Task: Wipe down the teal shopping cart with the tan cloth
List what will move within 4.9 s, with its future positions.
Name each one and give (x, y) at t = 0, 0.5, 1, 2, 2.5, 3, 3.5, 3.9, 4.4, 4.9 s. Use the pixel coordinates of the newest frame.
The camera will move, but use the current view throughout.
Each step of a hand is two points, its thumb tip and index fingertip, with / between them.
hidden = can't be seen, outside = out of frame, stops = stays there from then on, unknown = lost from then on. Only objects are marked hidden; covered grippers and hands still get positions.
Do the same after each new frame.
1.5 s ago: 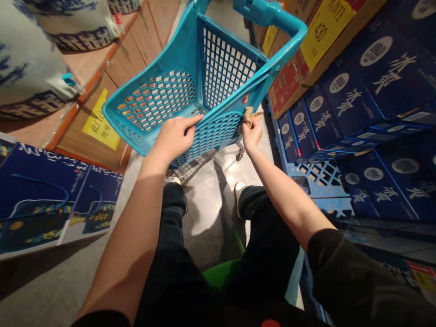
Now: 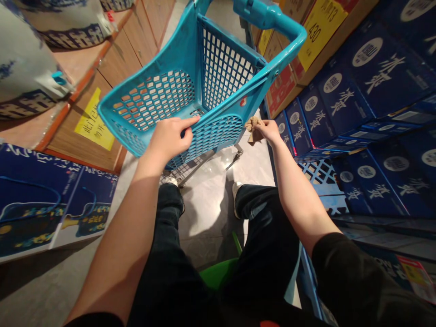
tan cloth: (254, 128) (239, 128) (234, 132) (239, 126) (235, 134) (217, 136) (212, 125) (222, 123) (222, 125) (220, 121)
right hand: (254, 128)/(255, 127) (237, 131)/(236, 134) (236, 128)/(235, 133) (237, 131)/(234, 131) (235, 126)/(235, 128) (224, 128)/(218, 131) (206, 129)/(202, 122) (216, 131)/(211, 125) (220, 135)/(217, 131) (219, 127)/(216, 128)

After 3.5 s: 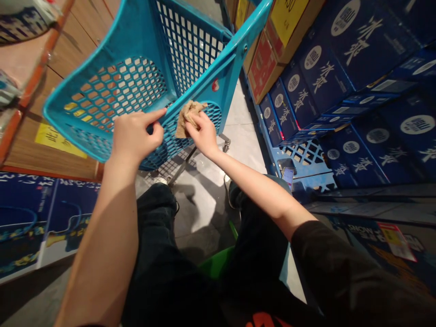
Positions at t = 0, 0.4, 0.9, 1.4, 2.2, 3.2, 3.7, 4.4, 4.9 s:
tan cloth: (189, 117) (199, 114) (201, 117) (196, 112) (199, 121) (209, 127) (210, 115) (205, 128) (202, 118)
left hand: (157, 121)/(164, 112) (158, 125)/(167, 112) (161, 125)/(170, 113) (162, 125)/(170, 113) (161, 127)/(171, 112) (161, 127)/(171, 113) (162, 127)/(173, 112) stops
right hand: (182, 123)/(178, 115) (195, 124)/(189, 118) (201, 127)/(196, 123) (197, 118)/(193, 120) (201, 123)/(196, 116) (207, 135)/(207, 136) (209, 122)/(207, 122) (205, 137)/(199, 132) (201, 128)/(195, 123)

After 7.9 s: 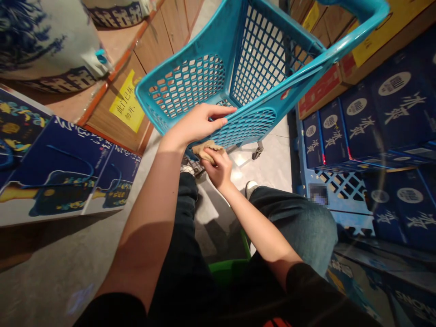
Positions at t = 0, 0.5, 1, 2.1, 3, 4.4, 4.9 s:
tan cloth: (206, 150) (208, 151) (216, 149) (213, 146) (210, 150) (207, 154) (210, 163)
teal shopping cart: (235, 83) (232, 85) (228, 89) stops
left hand: (228, 124)/(238, 111) (225, 121)/(233, 114) (185, 120)/(191, 106) (188, 122)/(196, 124) (187, 122)/(197, 125) (186, 122)/(196, 127) (187, 122)/(195, 128)
right hand: (201, 159)/(196, 152) (204, 160)/(202, 157) (213, 154)/(212, 152) (209, 153)/(210, 155) (209, 158)/(207, 157) (208, 160)/(204, 156) (211, 169)/(207, 167)

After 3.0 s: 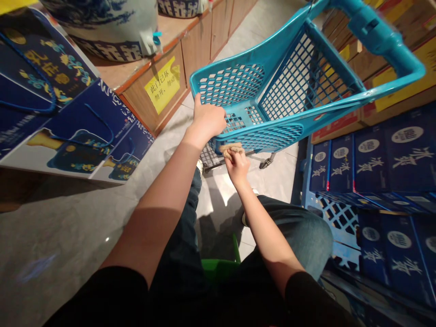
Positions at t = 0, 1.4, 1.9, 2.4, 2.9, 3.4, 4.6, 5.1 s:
tan cloth: (230, 149) (229, 151) (226, 161) (225, 157) (223, 161) (224, 160) (223, 159) (237, 155)
right hand: (228, 156)/(225, 155) (227, 157)/(225, 152) (226, 167)/(222, 164) (224, 163)/(220, 158) (222, 167)/(219, 161) (223, 167)/(219, 160) (224, 166)/(222, 164) (229, 158)/(227, 157)

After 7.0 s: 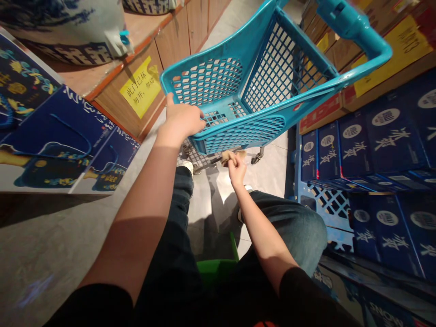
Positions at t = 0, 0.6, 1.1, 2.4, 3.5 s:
tan cloth: (232, 157) (236, 149) (237, 150) (219, 167) (230, 134)
right hand: (231, 159)/(228, 154) (229, 155)/(229, 149) (231, 151)/(228, 153) (217, 165)/(215, 163) (223, 140)/(223, 143)

